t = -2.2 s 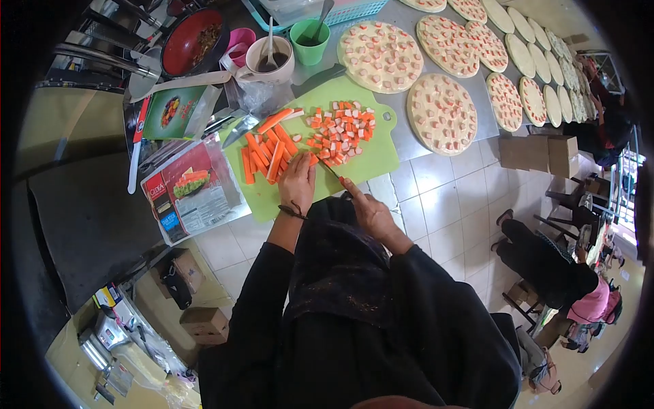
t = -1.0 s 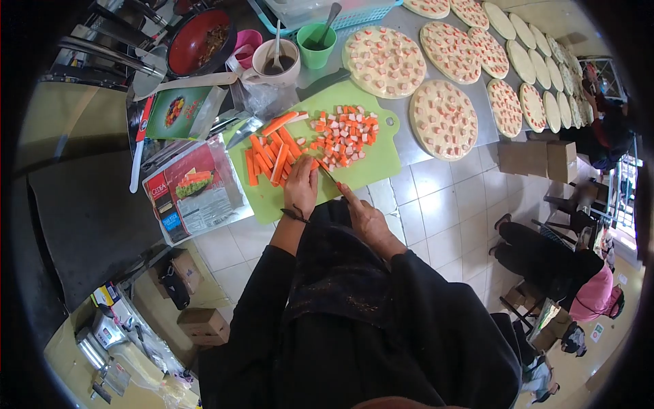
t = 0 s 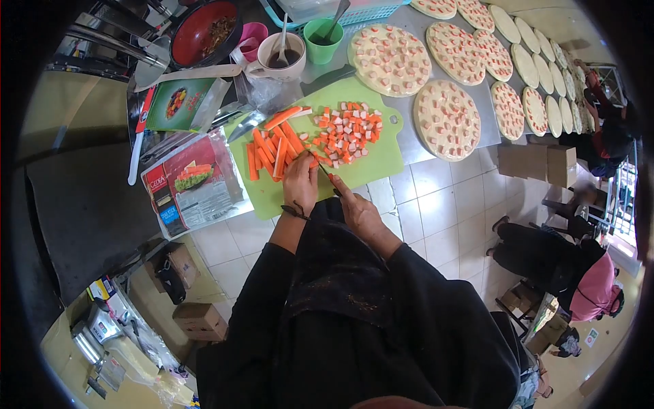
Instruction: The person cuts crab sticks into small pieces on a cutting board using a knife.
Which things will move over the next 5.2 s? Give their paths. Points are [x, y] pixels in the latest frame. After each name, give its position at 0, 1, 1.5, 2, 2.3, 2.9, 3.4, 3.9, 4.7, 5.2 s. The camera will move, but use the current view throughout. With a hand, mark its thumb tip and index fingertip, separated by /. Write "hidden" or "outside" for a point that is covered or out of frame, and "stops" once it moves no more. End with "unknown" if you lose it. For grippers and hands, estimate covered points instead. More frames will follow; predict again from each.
small knife with red handle: [328, 175] [329, 179] [326, 176] [342, 159] [328, 172] [331, 172] [325, 177] [324, 171] [331, 165] [334, 169]
bunch of orange crab sticks: [312, 164] [311, 163] [311, 163] [317, 146] hidden hidden hidden hidden hidden hidden
bunch of orange crab sticks: hidden hidden hidden hidden hidden hidden hidden [282, 114] [306, 158] [312, 169]
left hand: [315, 166]/[311, 157] [311, 169]/[307, 159] [312, 168]/[308, 159] [316, 153]/[313, 140] [292, 145]/[290, 134] [288, 140]/[276, 139] [306, 131]/[285, 118] [292, 118]/[280, 111] [305, 169]/[304, 141] [316, 182]/[298, 153]
right hand: [344, 202]/[337, 176] [349, 208]/[342, 181] [344, 204]/[336, 178] [362, 190]/[357, 162] [352, 199]/[346, 171] [350, 202]/[347, 174] [344, 206]/[341, 179] [343, 200]/[340, 173] [349, 193]/[346, 166] [352, 197]/[349, 171]

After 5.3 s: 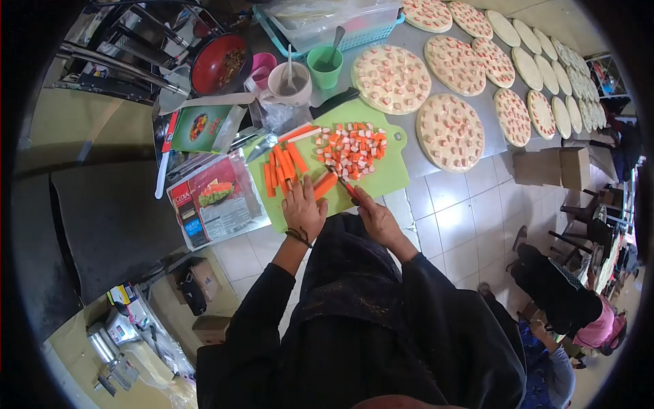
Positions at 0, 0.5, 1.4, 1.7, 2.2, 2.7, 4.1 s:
left hand: [323, 200]/[306, 176] [321, 198]/[311, 178] [328, 189]/[324, 174] [329, 187]/[324, 173] [330, 187]/[323, 172] [327, 189]/[322, 175] [324, 189]/[318, 178]
right hand: [362, 211]/[359, 187] [361, 212]/[358, 188] [363, 221]/[353, 196] [364, 218]/[352, 194] [369, 219]/[361, 196] [361, 219]/[351, 195] [355, 218]/[346, 196]

